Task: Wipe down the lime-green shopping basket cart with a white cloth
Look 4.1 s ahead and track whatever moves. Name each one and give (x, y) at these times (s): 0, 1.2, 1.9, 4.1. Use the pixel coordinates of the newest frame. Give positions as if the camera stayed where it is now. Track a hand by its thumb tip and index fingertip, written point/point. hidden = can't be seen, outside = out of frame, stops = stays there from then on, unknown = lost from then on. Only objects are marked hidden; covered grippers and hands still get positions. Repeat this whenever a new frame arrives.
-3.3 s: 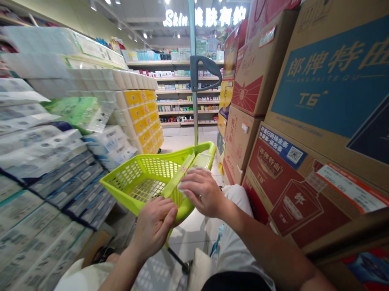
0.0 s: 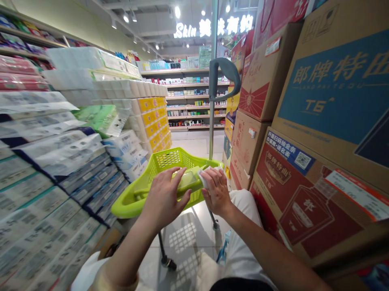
lime-green shopping basket cart: (173, 179) (173, 178) (166, 185) (126, 237)
white cloth: (205, 178) (210, 168) (196, 139) hidden
left hand: (190, 190)/(187, 171) (175, 194)/(175, 178) (138, 183)/(144, 162) unknown
right hand: (202, 189)/(198, 174) (215, 167)/(206, 166) (189, 147)/(193, 129) unknown

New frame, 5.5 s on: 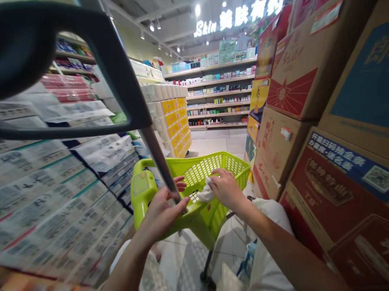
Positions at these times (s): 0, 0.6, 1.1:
lime-green shopping basket cart: (194, 192) (193, 182) (192, 180)
white cloth: (206, 192) (186, 197) (190, 192)
left hand: (189, 195)/(184, 180) (177, 189)/(172, 193) (178, 199)/(178, 196)
right hand: (210, 183)/(208, 183) (190, 204)/(184, 201) (191, 199)/(186, 188)

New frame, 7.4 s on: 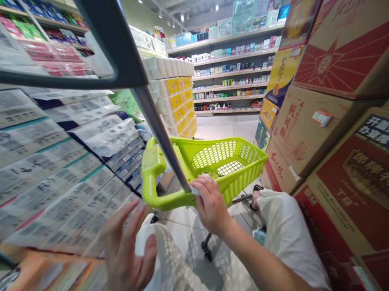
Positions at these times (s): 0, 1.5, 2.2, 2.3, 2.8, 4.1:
lime-green shopping basket cart: (205, 171) (198, 188) (195, 205) stops
white cloth: (196, 188) (177, 202) (178, 211) (195, 203) (185, 209) (198, 204)
left hand: (157, 224)/(148, 200) (156, 219)/(150, 205) (142, 235)/(138, 223) (142, 235)/(140, 225) (144, 235)/(142, 226) (147, 236)/(147, 227)
right hand: (202, 194)/(192, 184) (183, 205)/(175, 201) (184, 214)/(177, 210) (198, 206)/(192, 203) (192, 212)/(185, 208) (201, 209)/(193, 203)

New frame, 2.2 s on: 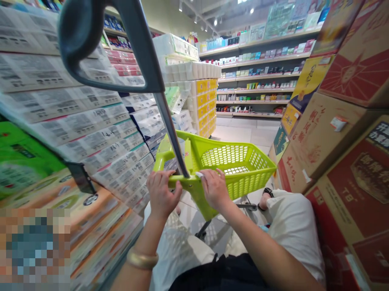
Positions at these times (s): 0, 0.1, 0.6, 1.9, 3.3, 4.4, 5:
lime-green shopping basket cart: (213, 171) (213, 171) (212, 170) (214, 169) (207, 161) (209, 160) (212, 165)
white cloth: (199, 175) (211, 174) (204, 175) (214, 174) (237, 168) (203, 170) (203, 171)
left hand: (177, 180)/(175, 173) (177, 180)/(176, 174) (178, 181)/(177, 176) (180, 182)/(181, 176) (191, 177)/(192, 165) (193, 176)/(193, 166) (197, 180)/(199, 168)
right hand: (204, 177)/(198, 175) (214, 176)/(209, 174) (209, 177)/(204, 174) (216, 177)/(210, 173) (237, 173)/(232, 167) (206, 175)/(200, 168) (207, 174)/(201, 169)

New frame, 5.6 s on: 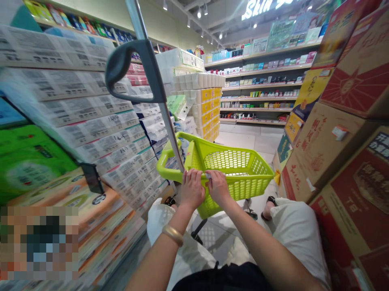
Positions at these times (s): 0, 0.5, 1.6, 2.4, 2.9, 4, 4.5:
lime-green shopping basket cart: (218, 170) (220, 174) (216, 180) (213, 179) (210, 176) (214, 177) (220, 176)
white cloth: (208, 175) (241, 179) (219, 187) (258, 201) (234, 196) (263, 207) (262, 210)
left hand: (200, 186)/(203, 173) (201, 187)/(202, 175) (192, 189)/(191, 179) (187, 185)/(187, 175) (185, 185)/(186, 172) (233, 222)/(241, 201) (233, 218)/(240, 198)
right hand: (211, 180)/(205, 173) (241, 183)/(236, 176) (226, 193)/(218, 183) (259, 207)/(253, 196) (239, 201)/(232, 190) (269, 209)/(259, 202) (265, 209)/(258, 206)

